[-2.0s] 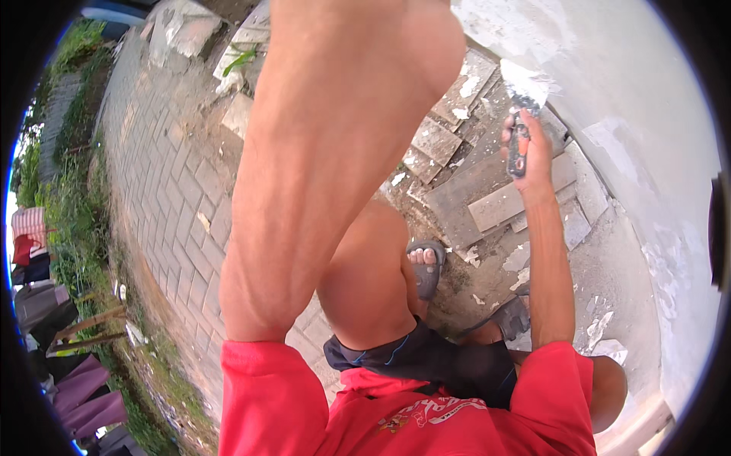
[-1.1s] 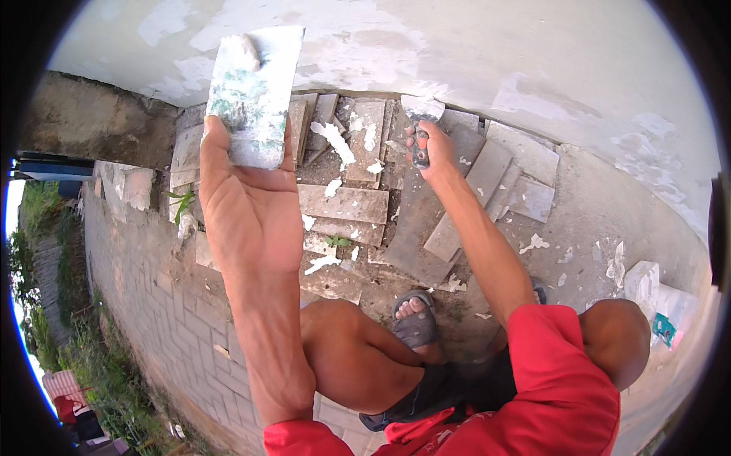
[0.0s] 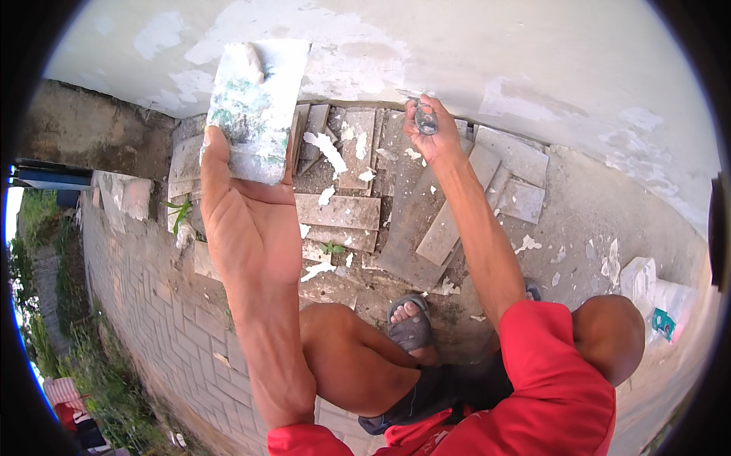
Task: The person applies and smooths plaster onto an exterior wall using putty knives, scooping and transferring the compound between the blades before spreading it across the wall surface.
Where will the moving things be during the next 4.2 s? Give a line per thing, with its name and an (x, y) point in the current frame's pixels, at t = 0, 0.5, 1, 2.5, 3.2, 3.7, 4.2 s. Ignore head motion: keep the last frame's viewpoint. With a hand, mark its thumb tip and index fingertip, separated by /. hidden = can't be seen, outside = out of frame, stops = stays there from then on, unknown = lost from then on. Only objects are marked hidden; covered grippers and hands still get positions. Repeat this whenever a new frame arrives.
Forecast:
putty knife with dark handle: (424, 115) (384, 163) (381, 129) (348, 95) (357, 95) (413, 101) (394, 94)
green-stained flat metal scraper blade: (257, 109) (249, 101) (235, 116) (206, 148) (208, 144) (206, 142) (212, 136)
left hand: (200, 138)/(222, 116) (194, 141)/(215, 115) (184, 148)/(203, 121) (168, 176)/(183, 150) (171, 173)/(186, 147) (163, 176)/(178, 150) (165, 173)/(179, 150)
right hand: (423, 97)/(418, 100) (380, 165)/(384, 171) (389, 145)/(395, 140) (363, 110)/(368, 102) (369, 107)/(372, 99) (417, 126)/(418, 116) (404, 111)/(409, 100)

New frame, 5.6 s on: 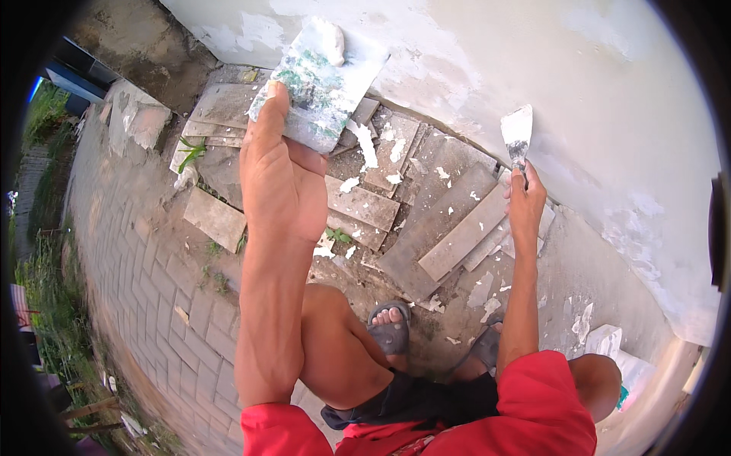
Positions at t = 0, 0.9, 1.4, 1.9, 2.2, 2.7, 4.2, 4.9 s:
putty knife with dark handle: (517, 146) (527, 119) (501, 153) (491, 152) (480, 84) (404, 39) (394, 57) (461, 122)
green-stained flat metal scraper blade: (319, 83) (401, 115) (381, 120) (389, 131) (391, 119) (552, 139) (544, 134) (496, 123)
left hand: (273, 92)/(288, 82) (395, 116)/(390, 100) (357, 97)/(368, 98) (368, 106)/(365, 115) (379, 91)/(374, 98) (519, 107)/(535, 115) (511, 98)/(532, 107) (467, 96)/(488, 102)
right hand: (514, 168)/(518, 159) (537, 164)/(538, 130) (530, 165)/(506, 169) (532, 155)/(513, 152) (503, 116)/(492, 104) (422, 57)/(425, 36) (398, 83)/(412, 61) (469, 171)/(470, 159)

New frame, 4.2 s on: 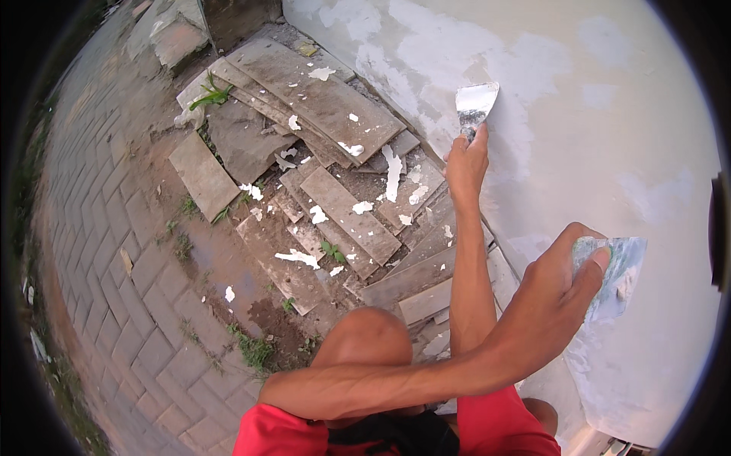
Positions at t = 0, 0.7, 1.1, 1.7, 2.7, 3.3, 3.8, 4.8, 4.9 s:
putty knife with dark handle: (473, 116) (490, 196) (473, 172) (470, 211) (552, 240) (560, 269) (563, 248) (500, 223) (505, 218)
green-stained flat metal scraper blade: (605, 277) (574, 249) (586, 343) (568, 357) (552, 255) (523, 217) (521, 229) (537, 203) (538, 203)
left hand: (605, 253)/(602, 254) (574, 228)/(571, 228) (590, 320)/(585, 324) (573, 335)/(569, 335) (550, 243)/(544, 240) (522, 214)/(510, 191) (512, 202)/(508, 191) (545, 189)/(517, 172) (545, 188)/(519, 175)
right hand: (466, 141)/(483, 127) (479, 241)/(480, 229) (466, 190)/(474, 179) (473, 236)/(477, 223) (552, 272)/(551, 257) (571, 306)/(583, 283) (584, 272)/(560, 272) (512, 247)/(512, 238) (518, 239)/(518, 231)

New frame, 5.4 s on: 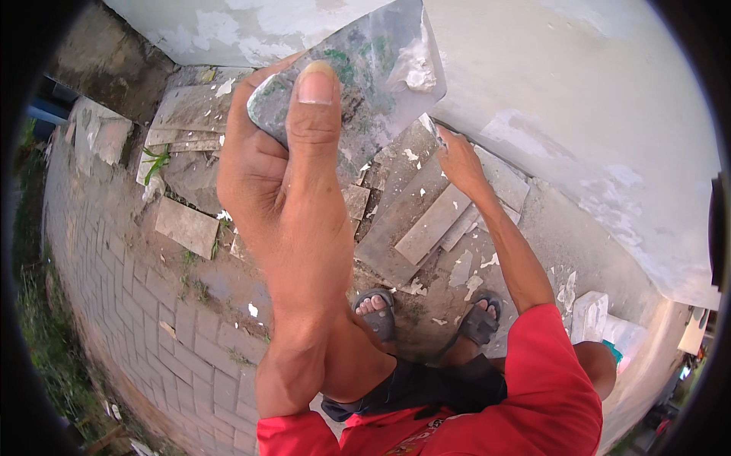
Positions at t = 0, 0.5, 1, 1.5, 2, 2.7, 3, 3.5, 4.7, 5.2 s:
putty knife with dark handle: (435, 133) (461, 131) (440, 124) (461, 117) (453, 116) (441, 119) (480, 125) (466, 132) (516, 165) (541, 62)
green-stained flat metal scraper blade: (354, 89) (336, 97) (390, 85) (390, 88) (384, 90) (393, 86) (395, 90) (356, 86) (373, 102) (376, 100)
left hand: (309, 81)/(314, 80) (285, 93)/(290, 89) (332, 70)/(336, 75) (341, 68)/(341, 75) (328, 71)/(331, 79) (340, 71)/(341, 77) (346, 68)/(349, 73) (267, 81)/(292, 76) (289, 112)/(316, 87) (277, 108)/(311, 82)
right hand: (439, 150)/(439, 131) (471, 154)/(472, 135) (439, 147)/(440, 130) (460, 142)/(468, 126) (471, 135)/(466, 124) (446, 137)/(448, 125) (486, 147)/(485, 134) (487, 161)/(480, 148) (510, 188)/(505, 176) (525, 98)/(554, 69)

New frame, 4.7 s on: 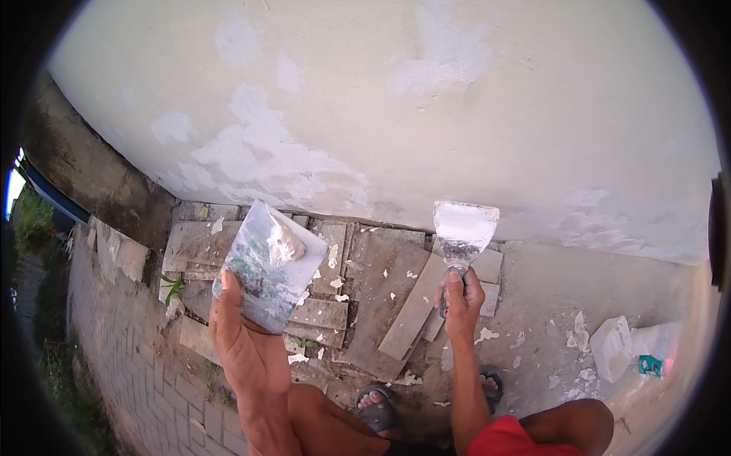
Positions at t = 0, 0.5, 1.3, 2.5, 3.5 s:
putty knife with dark handle: (461, 246) (439, 142) (435, 140) (421, 192) (437, 174)
green-stained flat metal scraper blade: (270, 264) (254, 275) (253, 278) (254, 269) (224, 266)
left hand: (216, 287)/(230, 266) (201, 294)/(216, 273) (200, 293)/(219, 272) (207, 282)/(226, 260) (188, 290)/(202, 257)
right hand: (457, 272)/(454, 261) (441, 183)/(448, 145) (417, 176)/(439, 141) (419, 220)/(427, 183) (446, 223)/(451, 175)

